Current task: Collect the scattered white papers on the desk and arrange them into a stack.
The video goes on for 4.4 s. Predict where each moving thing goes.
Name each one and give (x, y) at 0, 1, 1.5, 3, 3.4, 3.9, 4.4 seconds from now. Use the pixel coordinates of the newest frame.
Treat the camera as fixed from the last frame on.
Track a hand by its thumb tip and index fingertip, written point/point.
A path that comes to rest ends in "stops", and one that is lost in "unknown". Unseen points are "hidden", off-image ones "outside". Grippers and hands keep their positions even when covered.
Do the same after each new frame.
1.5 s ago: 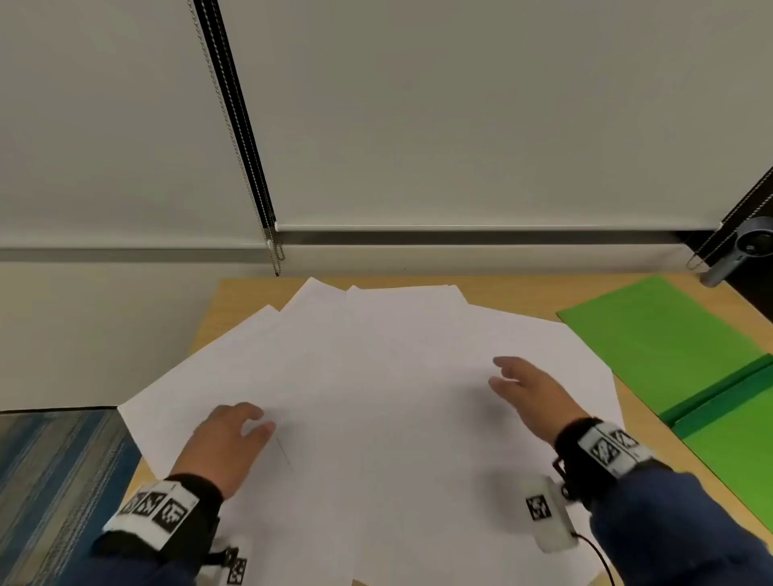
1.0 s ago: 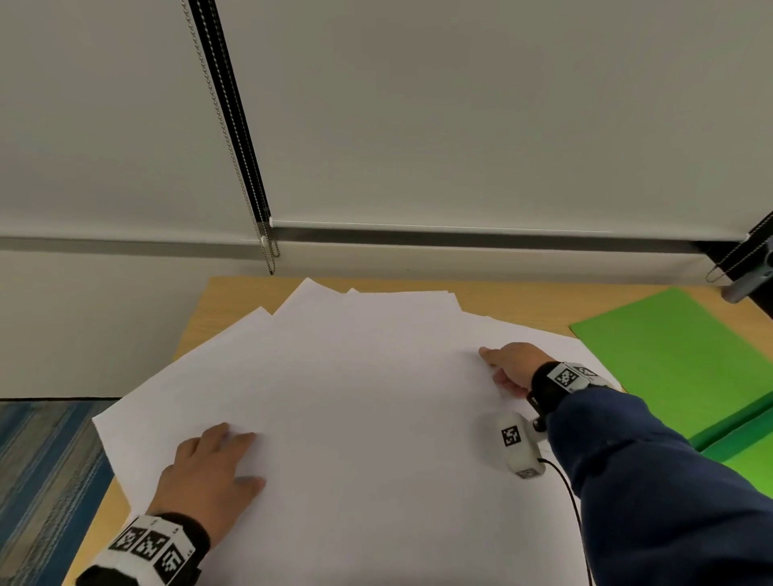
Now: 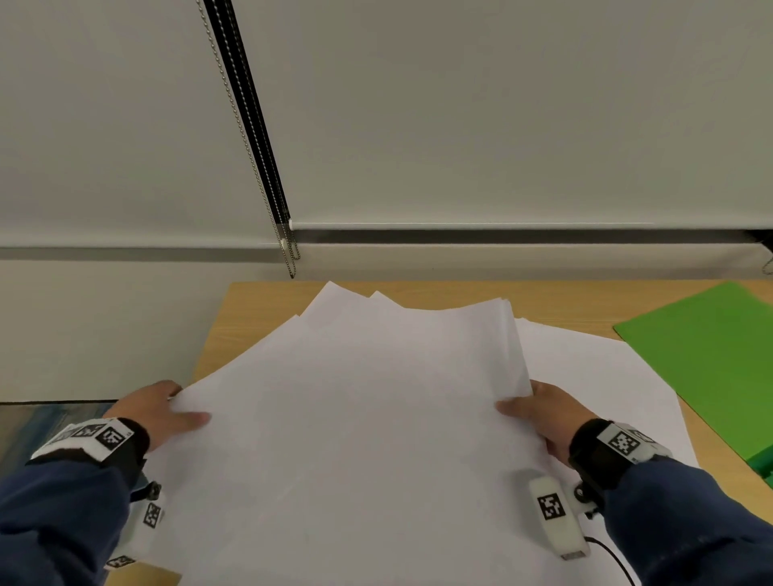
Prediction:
stack of white papers: (417, 429) (489, 392) (540, 364) (431, 436) (431, 491) (548, 449) (629, 451)
left hand: (205, 420)/(181, 404) (302, 418)/(292, 412) (330, 353)/(338, 356) unknown
right hand: (497, 413)/(492, 401) (536, 384)/(532, 373) (589, 393)/(577, 372) (540, 450)/(551, 458) (525, 466)/(511, 477) (615, 483)/(601, 455) (699, 515)/(692, 484)

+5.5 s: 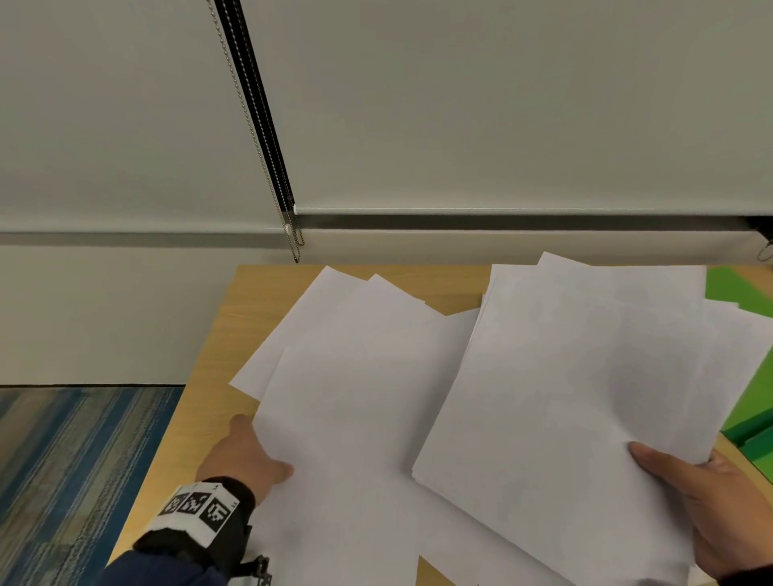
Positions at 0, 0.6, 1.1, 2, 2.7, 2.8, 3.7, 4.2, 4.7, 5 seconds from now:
stack of white papers: (580, 411) (577, 386) (573, 381) (539, 379) (438, 401) (441, 413) (456, 414) (452, 417) (443, 404) (439, 406)
few white paper sheets: (344, 411) (321, 409) (340, 365) (258, 291) hidden hidden hidden hidden hidden hidden
left hand: (290, 468)/(249, 431) (252, 417)/(253, 396) (297, 375)/(249, 345) (179, 331)/(191, 299) (349, 389)/(357, 381) (355, 397)/(364, 393) (370, 381)/(352, 387) (359, 377)/(353, 380) (337, 361)/(354, 365) (336, 359)/(349, 365)
right hand: (629, 451)/(623, 424) (628, 427)/(623, 400) (620, 415)/(615, 392) (579, 399)/(575, 381) (511, 409)/(495, 401) (517, 399)/(497, 405) (492, 447)/(485, 413) (510, 445)/(498, 424) (509, 452)/(501, 424) (513, 430)/(501, 420)

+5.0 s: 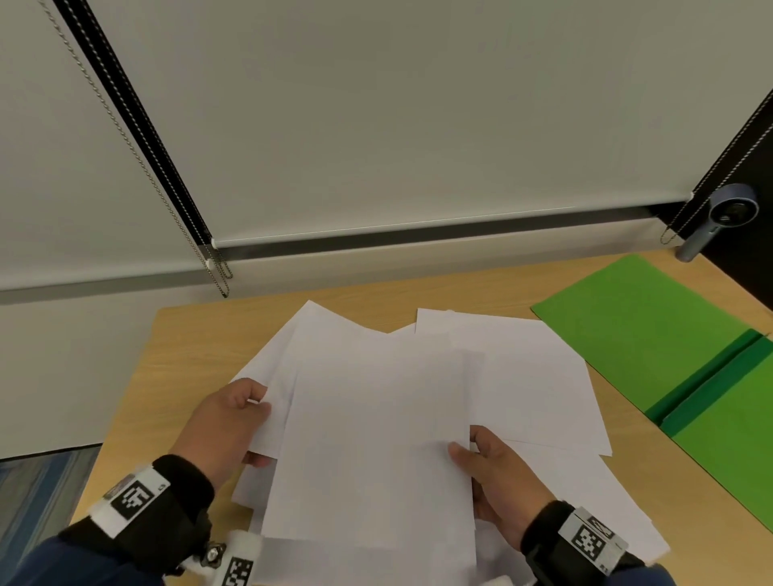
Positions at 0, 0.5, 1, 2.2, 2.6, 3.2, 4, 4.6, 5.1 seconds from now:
stack of white papers: (374, 437) (372, 413) (373, 455) (548, 434) (585, 442) (583, 452) (565, 456) (423, 457) (404, 473)
few white paper sheets: hidden hidden hidden (335, 391) (339, 399) (342, 404) (247, 416) (331, 413) hidden
left hand: (260, 405)/(272, 410) (243, 375)/(260, 387) (244, 345)/(255, 359) (280, 383)/(256, 372) (270, 389)/(275, 374) (281, 385)/(284, 374) (145, 442)/(146, 418) (235, 442)/(240, 404) (292, 412)/(308, 420)
right hand: (451, 448)/(440, 439) (459, 431)/(441, 443) (454, 425)/(443, 430) (602, 477)/(592, 451) (642, 484)/(633, 454) (633, 493)/(630, 460) (618, 496)/(612, 456) (509, 487)/(496, 464) (477, 487)/(473, 468)

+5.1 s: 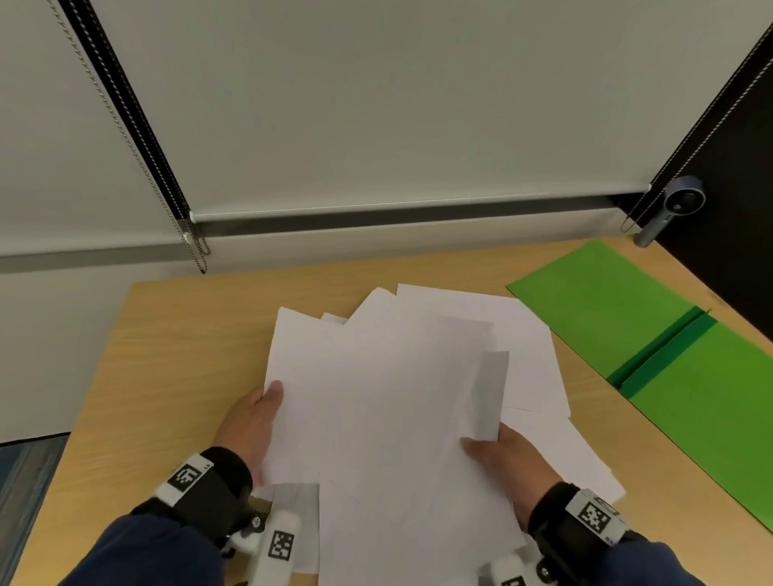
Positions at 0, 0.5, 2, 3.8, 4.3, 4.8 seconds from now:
left hand: (282, 379)/(299, 388) (248, 427)/(284, 430) (254, 419)/(263, 408) unknown
right hand: (461, 446)/(456, 430) (452, 452)/(445, 444) (448, 433)/(442, 428) unknown

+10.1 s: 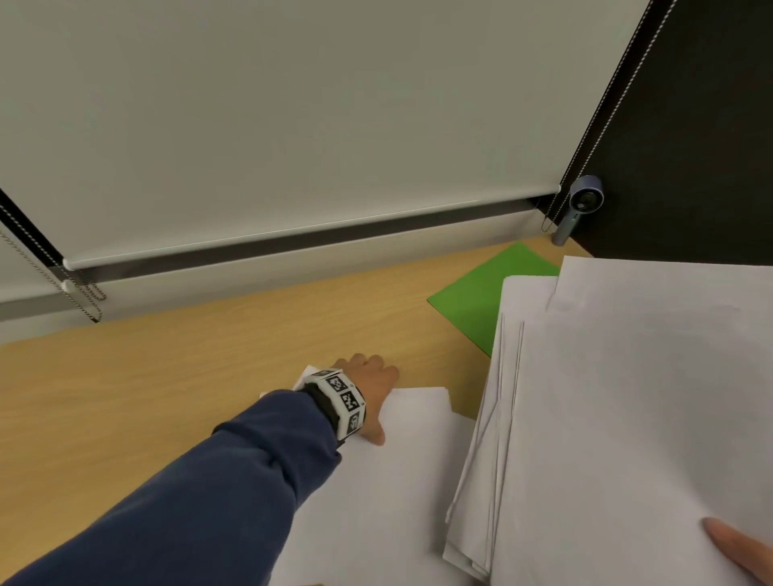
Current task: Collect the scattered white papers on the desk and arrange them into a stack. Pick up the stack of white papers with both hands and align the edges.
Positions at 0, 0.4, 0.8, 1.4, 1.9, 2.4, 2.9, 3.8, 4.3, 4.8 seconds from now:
stack of white papers: hidden hidden hidden (348, 438) (273, 479) (286, 418) (251, 485) (239, 520) (240, 509) (227, 509)

